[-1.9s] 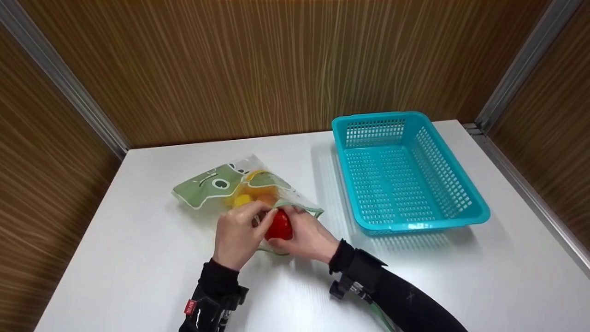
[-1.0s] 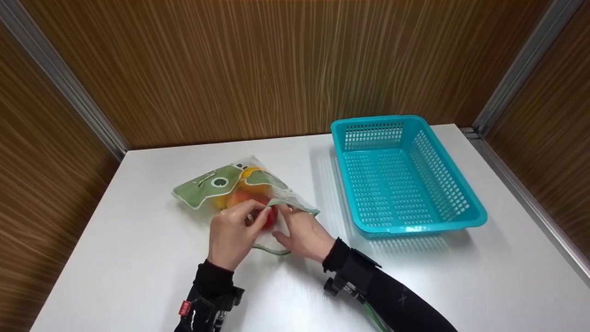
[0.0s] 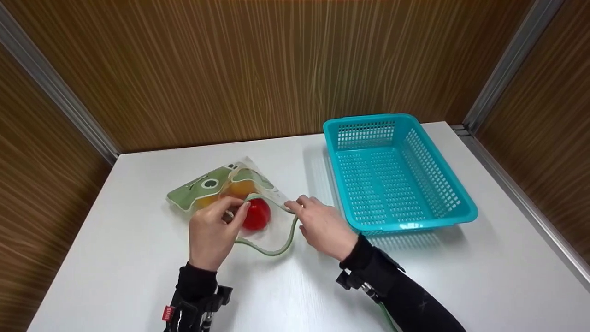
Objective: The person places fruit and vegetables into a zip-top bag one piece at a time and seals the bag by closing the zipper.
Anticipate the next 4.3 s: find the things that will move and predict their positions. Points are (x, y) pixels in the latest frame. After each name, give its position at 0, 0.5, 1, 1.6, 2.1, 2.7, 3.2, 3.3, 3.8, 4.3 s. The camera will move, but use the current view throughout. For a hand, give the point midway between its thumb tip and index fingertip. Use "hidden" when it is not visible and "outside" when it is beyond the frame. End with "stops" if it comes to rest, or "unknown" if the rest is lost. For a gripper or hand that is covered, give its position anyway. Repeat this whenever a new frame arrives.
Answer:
red bell pepper: (255, 214) (251, 218) (275, 219) (278, 219) (280, 219) (272, 208) (273, 220) (273, 220) (278, 227) (282, 229)
clear zip-top bag with green print: (238, 200) (240, 205) (264, 206) (273, 208) (279, 204) (272, 197) (277, 206) (277, 205) (281, 209) (287, 207)
left hand: (252, 203) (247, 200) (289, 227) (310, 244) (272, 215) (218, 191) (238, 195) (240, 196) (257, 207) (267, 208)
right hand: (298, 215) (295, 210) (324, 181) (331, 177) (342, 169) (350, 170) (315, 193) (308, 196) (288, 201) (287, 208)

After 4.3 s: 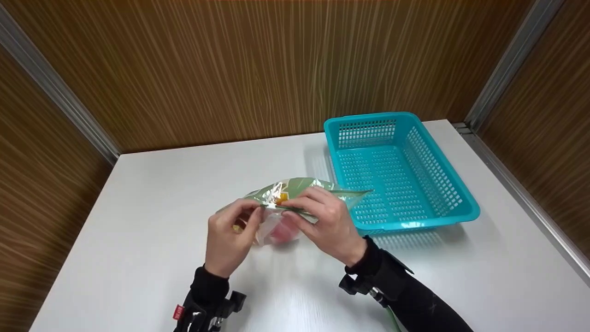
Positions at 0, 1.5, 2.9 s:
red bell pepper: (283, 229) (271, 223) (264, 225)
clear zip-top bag with green print: (288, 207) (268, 208) (264, 208)
left hand: (268, 208) (226, 191) (213, 200)
right hand: (288, 208) (302, 192) (327, 186)

